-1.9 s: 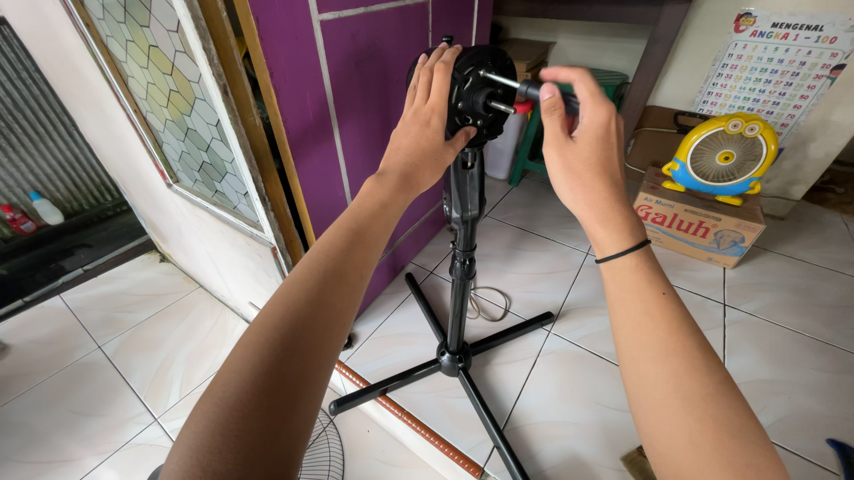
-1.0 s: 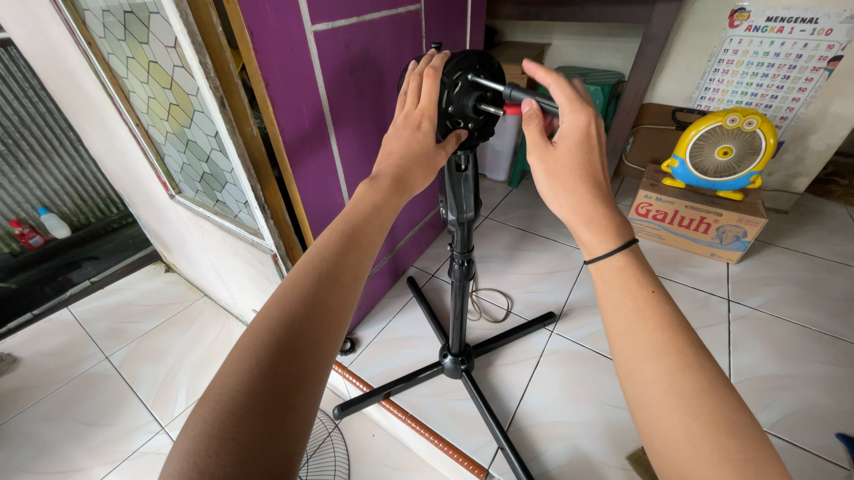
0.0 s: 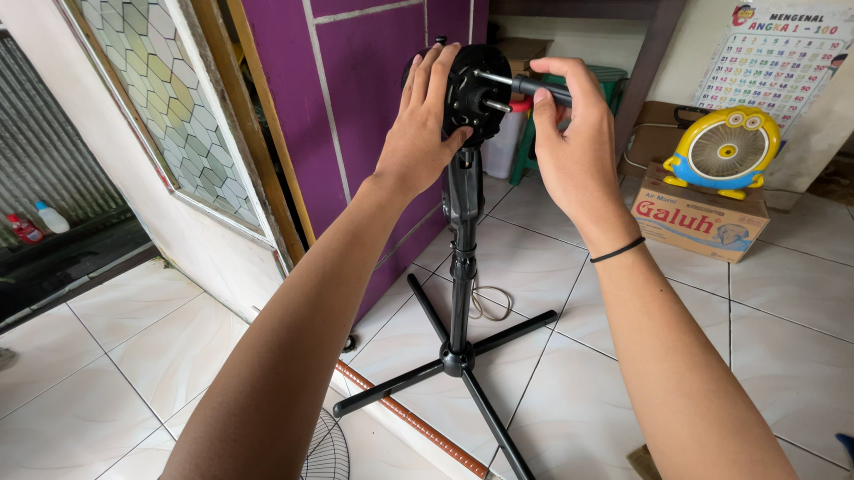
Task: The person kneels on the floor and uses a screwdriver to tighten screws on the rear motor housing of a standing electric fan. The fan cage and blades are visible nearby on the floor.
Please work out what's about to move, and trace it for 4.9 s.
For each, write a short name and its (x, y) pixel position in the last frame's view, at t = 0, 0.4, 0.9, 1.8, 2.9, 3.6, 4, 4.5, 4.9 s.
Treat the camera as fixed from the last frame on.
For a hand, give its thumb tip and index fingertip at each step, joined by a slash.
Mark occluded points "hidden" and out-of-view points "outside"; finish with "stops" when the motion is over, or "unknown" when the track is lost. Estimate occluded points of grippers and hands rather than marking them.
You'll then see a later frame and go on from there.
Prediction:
right hand: (538, 90)/(536, 71) (541, 89)/(529, 78) (542, 82)/(538, 69) (535, 86)/(541, 53) (542, 89)/(542, 52) (544, 90)/(552, 41) (544, 84)/(540, 61) (545, 82)/(551, 48) (543, 77)/(544, 60)

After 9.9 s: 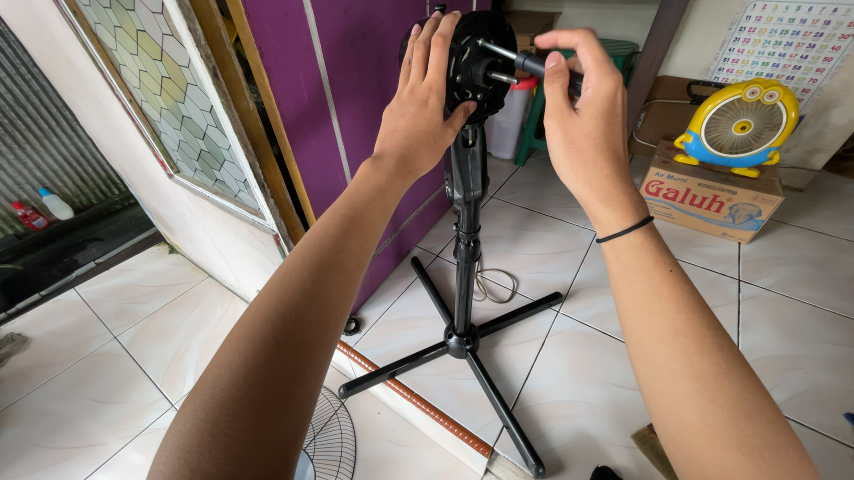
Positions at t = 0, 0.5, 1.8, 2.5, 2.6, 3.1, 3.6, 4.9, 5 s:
right hand: (549, 59)/(542, 46) (542, 58)/(541, 37) (552, 52)/(547, 34) (544, 53)/(549, 56) (542, 48)/(558, 57) (552, 53)/(541, 49) (555, 51)/(559, 28) (541, 65)/(542, 43) (542, 60)/(548, 38)

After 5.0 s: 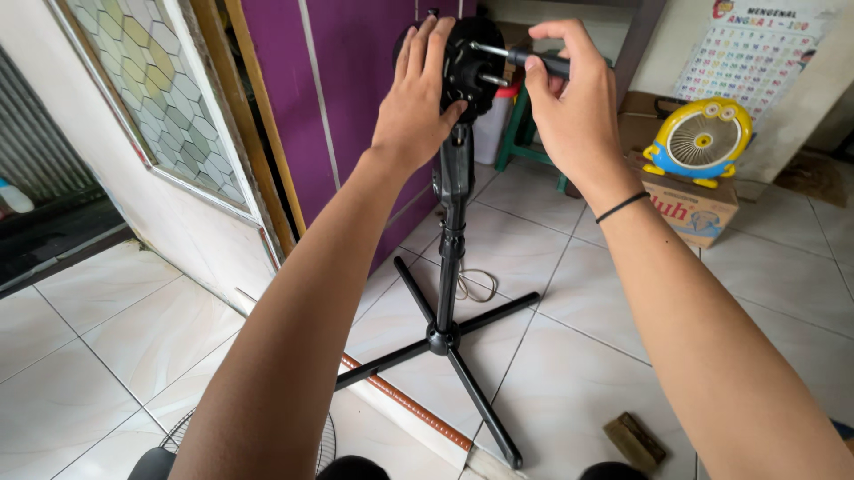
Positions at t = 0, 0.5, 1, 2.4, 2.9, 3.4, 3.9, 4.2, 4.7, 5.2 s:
left hand: (461, 106)/(448, 20) (462, 107)/(448, 20) (462, 105)/(447, 18) (463, 110)/(449, 21) (462, 106)/(454, 19) (455, 103)/(444, 20) (457, 89)/(444, 16) stops
right hand: (533, 62)/(538, 42) (526, 47)/(523, 43) (534, 45)/(533, 38) (535, 64)/(531, 50) (539, 30)/(532, 33) (534, 55)/(529, 47) (537, 54)/(531, 45) (530, 53)/(523, 44) (534, 57)/(530, 43) (532, 60)/(520, 51)

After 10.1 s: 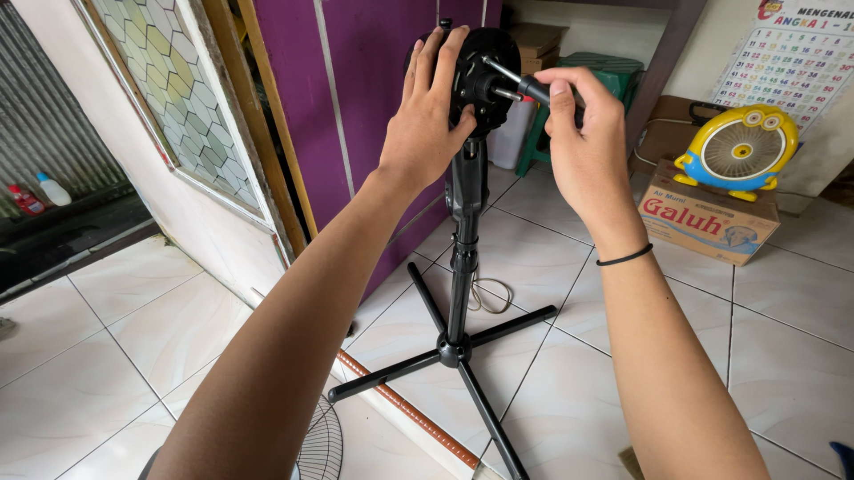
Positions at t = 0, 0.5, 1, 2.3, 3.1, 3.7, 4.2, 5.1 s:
right hand: (550, 82)/(539, 76) (555, 80)/(547, 65) (553, 86)/(553, 60) (553, 86)/(553, 50) (553, 85)/(542, 65) (545, 83)/(540, 66) (548, 93)/(547, 70) (548, 88)/(548, 66)

